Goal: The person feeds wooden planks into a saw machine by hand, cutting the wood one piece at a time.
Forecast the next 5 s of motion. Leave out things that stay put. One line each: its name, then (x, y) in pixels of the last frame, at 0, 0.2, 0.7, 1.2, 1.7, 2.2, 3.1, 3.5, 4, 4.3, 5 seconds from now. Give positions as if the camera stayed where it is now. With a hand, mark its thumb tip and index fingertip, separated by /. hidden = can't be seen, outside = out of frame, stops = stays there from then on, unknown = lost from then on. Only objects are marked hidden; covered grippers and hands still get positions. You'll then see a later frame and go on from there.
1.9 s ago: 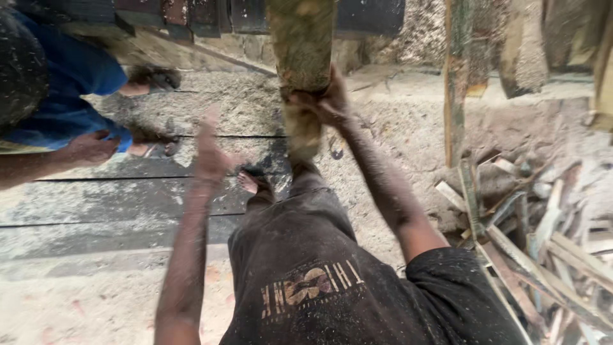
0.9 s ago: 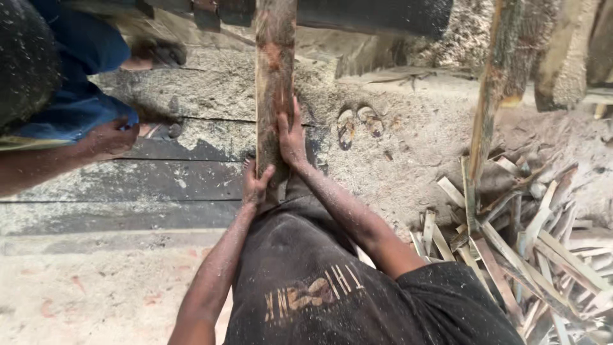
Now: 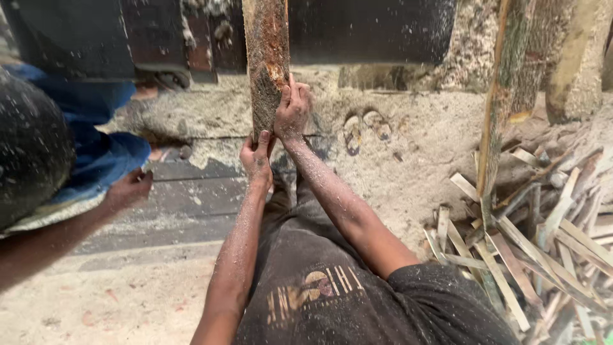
wide bark-covered wooden slab: (267, 62) (270, 46) (265, 18) outside outside outside hidden hidden hidden hidden hidden
long thin wooden plank with greenish bark: (501, 96) (501, 96) (501, 96) (501, 96) (486, 116) (383, 115) (274, 170) (231, 159) (220, 134) (215, 121) (218, 114)
left hand: (265, 133)/(262, 133) (266, 111)/(254, 113) (293, 107)/(267, 101) (264, 191)/(247, 174) (248, 211)/(238, 195) (310, 176)/(301, 158) (259, 268)/(249, 242) (251, 271)/(236, 247) (249, 229)/(233, 208) (247, 214)/(234, 196) (249, 198)/(232, 184)
right hand: (287, 88)/(290, 80) (290, 61)/(294, 51) (291, 8)/outside outside (454, 140)/(485, 133) (341, 180)/(341, 168) (250, 211)/(275, 193) (225, 214)/(244, 192) (221, 171)/(233, 141) (218, 160)/(229, 125) (215, 148)/(232, 116)

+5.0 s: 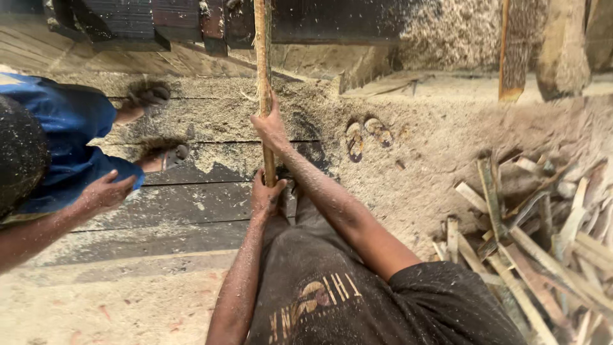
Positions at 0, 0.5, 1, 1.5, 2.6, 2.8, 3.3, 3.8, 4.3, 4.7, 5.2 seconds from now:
long thin wooden plank with greenish bark: (264, 81) (279, 87) (294, 78) (295, 41) (283, 11) (285, 0) outside outside hidden hidden hidden
narrow bark-faced plank with orange end: hidden hidden hidden (412, 25) (412, 25) (412, 25) (412, 25) (412, 25) (399, 8) (341, 57) (286, 102)
left hand: (286, 180)/(267, 169) (299, 198)/(294, 183) (310, 178)/(294, 164) (305, 169)/(296, 145) (288, 104)/(280, 98) (290, 80)/(282, 80) (280, 67)/(267, 49) (276, 26)/(265, 19) (272, 61)/(253, 67) (325, 137)/(313, 118) (289, 208)/(280, 190)
right hand: (256, 123)/(273, 93) (281, 164)/(293, 146) (285, 154)/(303, 139) (281, 117)/(301, 95) (276, 69)/(290, 53) (275, 49)/(290, 35) (329, 50)/(343, 29) (285, 35)/(281, 29) (380, 64)/(411, 40) (328, 128)/(331, 121) (270, 156)/(297, 129)

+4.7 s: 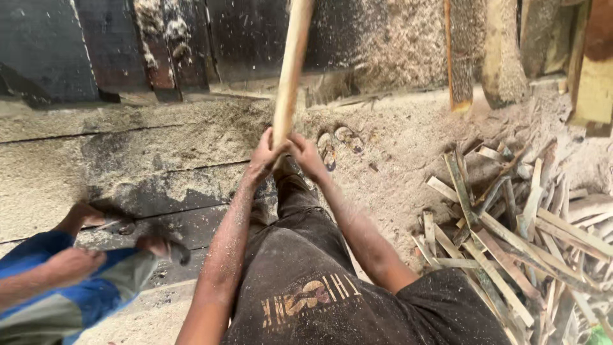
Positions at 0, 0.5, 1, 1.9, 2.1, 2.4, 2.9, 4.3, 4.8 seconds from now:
narrow bark-faced plank with orange end: (292, 69) (245, 117) (224, 97) (218, 70) (220, 70) (218, 61) (219, 32) (178, 7) hidden
dark bark-faced plank with orange edge: (460, 56) (460, 56) (460, 56) (460, 56) (460, 56) (460, 56) (460, 56) (460, 56) (379, 95)
left hand: (288, 146)/(276, 129) (263, 220)/(252, 203) (257, 191)/(242, 175) (243, 142)/(234, 143) (242, 159)/(226, 151) (239, 153)/(230, 151) (238, 121)/(232, 123) (236, 242)/(226, 234) (265, 193)/(257, 181)
right hand: (289, 137)/(293, 130) (235, 172)/(259, 142) (223, 137)/(242, 109) (213, 94)/(239, 70) (223, 131)/(242, 110) (224, 128)/(239, 111) (221, 97)/(234, 83) (403, 122)/(399, 125) (346, 152)/(366, 141)

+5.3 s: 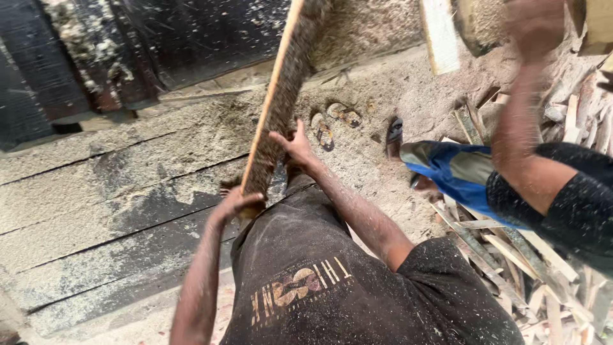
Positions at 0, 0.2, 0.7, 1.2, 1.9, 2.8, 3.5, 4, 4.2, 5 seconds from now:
dark bark-faced plank with orange edge: (280, 101) (305, 83) (263, 33) (206, 23) (226, 48) (187, 79) (194, 112) (228, 143) (232, 124) (227, 119)
left hand: (261, 196)/(260, 179) (270, 200)/(266, 177) (258, 147)/(245, 112) (218, 91)/(221, 76) (243, 182)/(225, 156) (245, 120)/(191, 99) (271, 196)/(225, 173) (259, 240)/(245, 216) (277, 217)/(251, 195) (260, 201)/(243, 184)
right hand: (274, 140)/(293, 125) (267, 122)/(282, 121) (231, 44)/(254, 28) outside (200, 112)/(212, 88) (136, 16)/(119, 21) (194, 114)/(175, 123) (220, 166)/(228, 154) (218, 155)/(244, 123) (228, 150)/(230, 111)

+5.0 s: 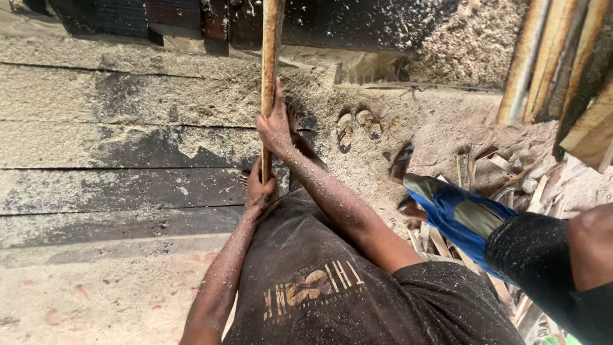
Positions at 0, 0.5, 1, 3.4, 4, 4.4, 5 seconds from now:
dark bark-faced plank with orange edge: (269, 81) (273, 44) (275, 36) hidden hidden hidden hidden
pale whitish wooden plank: (524, 62) (524, 62) (524, 62) (453, 49) (443, 86) (356, 118) (294, 111)
left hand: (275, 176)/(262, 153) (287, 125)/(265, 109) (279, 143)/(278, 136) (359, 97)/(352, 91) (410, 133)/(390, 104) (314, 194)/(296, 158) (283, 183)/(278, 167)
right hand: (262, 116)/(280, 78) (262, 56)/(290, 27) (266, 98)/(287, 84) (405, 88)/(395, 84) (438, 153)/(415, 149) (345, 139)/(356, 115) (275, 129)/(296, 108)

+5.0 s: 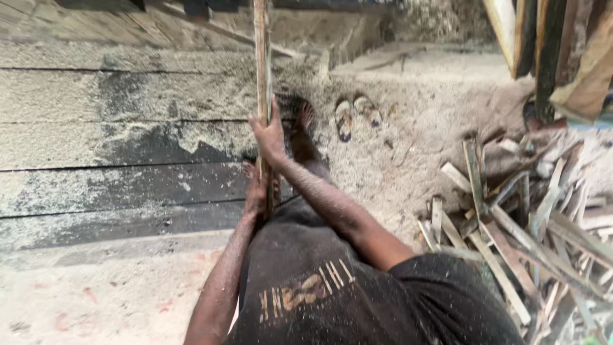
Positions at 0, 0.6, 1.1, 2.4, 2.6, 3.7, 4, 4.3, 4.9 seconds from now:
pale whitish wooden plank: (263, 91) (246, 83) (244, 42) (253, 15) (253, 4) outside outside outside outside
left hand: (267, 173)/(262, 159) (276, 170)/(250, 145) (267, 141)/(243, 113) (265, 126)/(258, 122) (266, 118)/(259, 112) (253, 65)/(249, 58) (250, 38)/(247, 33) (253, 6)/(242, 0) (256, 82)/(250, 84)
right hand: (251, 117)/(272, 95) (246, 102)/(261, 68) (243, 62)/(259, 30) (245, 79)/(268, 58) (245, 70)/(268, 48) (244, 33)/(266, 12) (243, 6)/outside outside (361, 168)/(360, 161)

